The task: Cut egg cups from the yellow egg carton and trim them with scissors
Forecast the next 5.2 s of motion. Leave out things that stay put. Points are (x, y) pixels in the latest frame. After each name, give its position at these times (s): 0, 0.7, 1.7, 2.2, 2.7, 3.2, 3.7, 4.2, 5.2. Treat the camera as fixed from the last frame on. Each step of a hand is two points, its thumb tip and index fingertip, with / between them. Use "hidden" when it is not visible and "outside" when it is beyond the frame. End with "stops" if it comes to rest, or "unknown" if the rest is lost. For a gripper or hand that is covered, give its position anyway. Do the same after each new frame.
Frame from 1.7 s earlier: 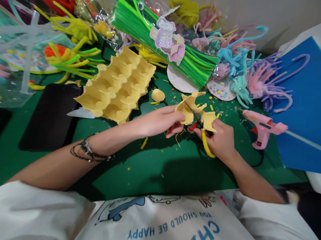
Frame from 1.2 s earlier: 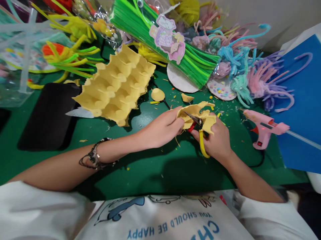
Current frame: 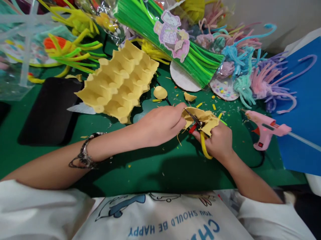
scissors with red and yellow handles: (199, 126) (197, 128) (209, 125) (206, 126) (209, 119) (208, 118) (204, 118) (204, 118) (214, 117)
yellow egg carton cup: (189, 118) (185, 121) (197, 117) (191, 116) (182, 101) (167, 86) (168, 100) (172, 100) (189, 106)
jagged yellow egg carton offcut: (208, 121) (205, 122) (218, 119) (212, 109) (195, 101) stops
left hand: (181, 117)/(182, 118) (181, 116)/(179, 126) (198, 126)/(192, 130) (190, 125)/(191, 123) (178, 109)/(180, 96) (166, 95)/(166, 81) (164, 106)/(169, 89) (171, 106)/(172, 95) (189, 119)/(190, 99)
right hand: (189, 131)/(195, 122) (186, 135)/(191, 122) (197, 129)/(195, 121) (198, 129)/(203, 130) (201, 122)/(209, 130) (199, 122)/(206, 125) (196, 124)/(205, 127) (196, 124)/(204, 126) (200, 143)/(202, 123)

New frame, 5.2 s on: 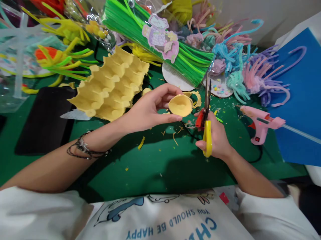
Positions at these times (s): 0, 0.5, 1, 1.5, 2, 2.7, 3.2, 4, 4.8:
scissors with red and yellow handles: (206, 115) (197, 124) (198, 122) (198, 119) (199, 118) (197, 122) (199, 120) (198, 123) (196, 125)
yellow egg carton cup: (180, 105) (178, 102) (180, 107) (179, 106) (179, 107) (177, 110) (182, 122) (179, 114) (175, 114)
left hand: (181, 119)/(181, 99) (182, 116)/(183, 96) (182, 119)/(183, 104) (182, 119)/(183, 104) (179, 120)/(185, 105) (177, 123)/(182, 113) (186, 128)/(176, 132) (184, 122)/(169, 127) (179, 122)/(167, 128)
right hand: (193, 141)/(196, 121) (189, 147)/(193, 128) (189, 142)/(199, 132) (190, 129)/(201, 131) (189, 135)/(195, 122) (189, 133)/(200, 131) (187, 132)/(197, 125) (191, 140)/(196, 127) (188, 136)/(203, 136)

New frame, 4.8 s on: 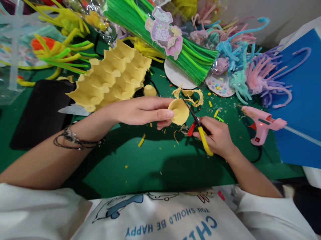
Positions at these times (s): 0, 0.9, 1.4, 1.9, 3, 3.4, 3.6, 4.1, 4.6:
yellow egg carton cup: (179, 112) (177, 116) (178, 122) (179, 128) (180, 109) (179, 113) (179, 114) (178, 117) (179, 111)
left hand: (183, 120)/(169, 126) (183, 112)/(171, 129) unknown
right hand: (190, 135)/(204, 135) (189, 135)/(196, 128) (188, 142)/(197, 133) (188, 146)/(197, 134) (188, 132)/(199, 130) (190, 142)/(197, 129) (190, 145)/(197, 131) (191, 146)/(199, 134) (190, 136)/(201, 133)

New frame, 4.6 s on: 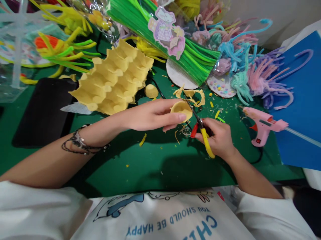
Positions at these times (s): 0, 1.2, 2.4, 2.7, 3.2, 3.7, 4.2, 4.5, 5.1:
scissors with red and yellow handles: (200, 124) (201, 130) (199, 132) (199, 131) (196, 133) (200, 124) (203, 126) stops
yellow egg carton cup: (182, 111) (184, 119) (183, 127) (181, 125) (178, 131) (185, 113) (188, 114) (187, 114) (184, 114)
left hand: (192, 121)/(177, 125) (185, 129)/(176, 134) (187, 139)/(169, 139) (188, 136)/(163, 140) (189, 138)/(156, 139) (196, 124)/(182, 124) (190, 128)/(186, 126) (190, 126)/(184, 126) (189, 126)/(177, 131)
right hand: (192, 136)/(203, 133) (194, 148)/(202, 135) (191, 149)/(199, 137) (190, 143)/(200, 137) (190, 155)/(195, 137) (191, 138)/(202, 134) (195, 140)/(202, 133) (194, 141)/(202, 134) (192, 139)/(201, 134)

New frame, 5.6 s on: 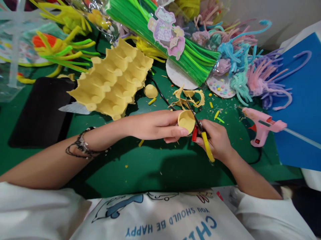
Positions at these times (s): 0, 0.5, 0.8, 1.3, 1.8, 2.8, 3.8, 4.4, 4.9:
scissors with red and yellow handles: (200, 128) (199, 128) (199, 131) (205, 123) (200, 124) (197, 125) (199, 125) (201, 125) (201, 127)
yellow egg carton cup: (186, 121) (182, 120) (182, 123) (183, 117) (184, 115) (178, 109) (182, 113) stops
left hand: (194, 135)/(178, 137) (195, 135)/(172, 134) (195, 136)/(173, 133) (191, 133)/(178, 129) (190, 126)/(195, 119) (181, 109)/(193, 98) (185, 114)/(198, 95) (188, 115)/(200, 92) (190, 117)/(203, 95)
right hand: (193, 141)/(201, 136) (193, 147)/(198, 133) (192, 146)/(198, 137) (198, 138)/(204, 135) (191, 139)/(198, 129) (187, 135)/(198, 130) (189, 136)/(201, 133) (190, 139)/(200, 129) (190, 138)/(204, 136)

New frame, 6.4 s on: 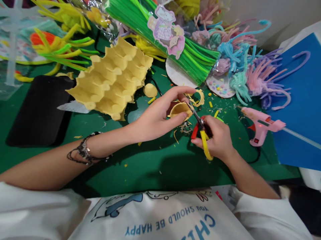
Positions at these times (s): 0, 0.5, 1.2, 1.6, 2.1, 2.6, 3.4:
left hand: (188, 114)/(197, 94) (187, 114)/(196, 93) (184, 112)/(194, 93) (184, 112)/(194, 97) (183, 110)/(191, 98) (183, 112)/(193, 111) (184, 114)/(191, 118)
right hand: (188, 139)/(200, 130) (190, 136)/(204, 134) (188, 139)/(199, 128) (189, 137)/(200, 130) (192, 132)/(205, 135) (188, 136)/(199, 125) (189, 136)/(199, 130)

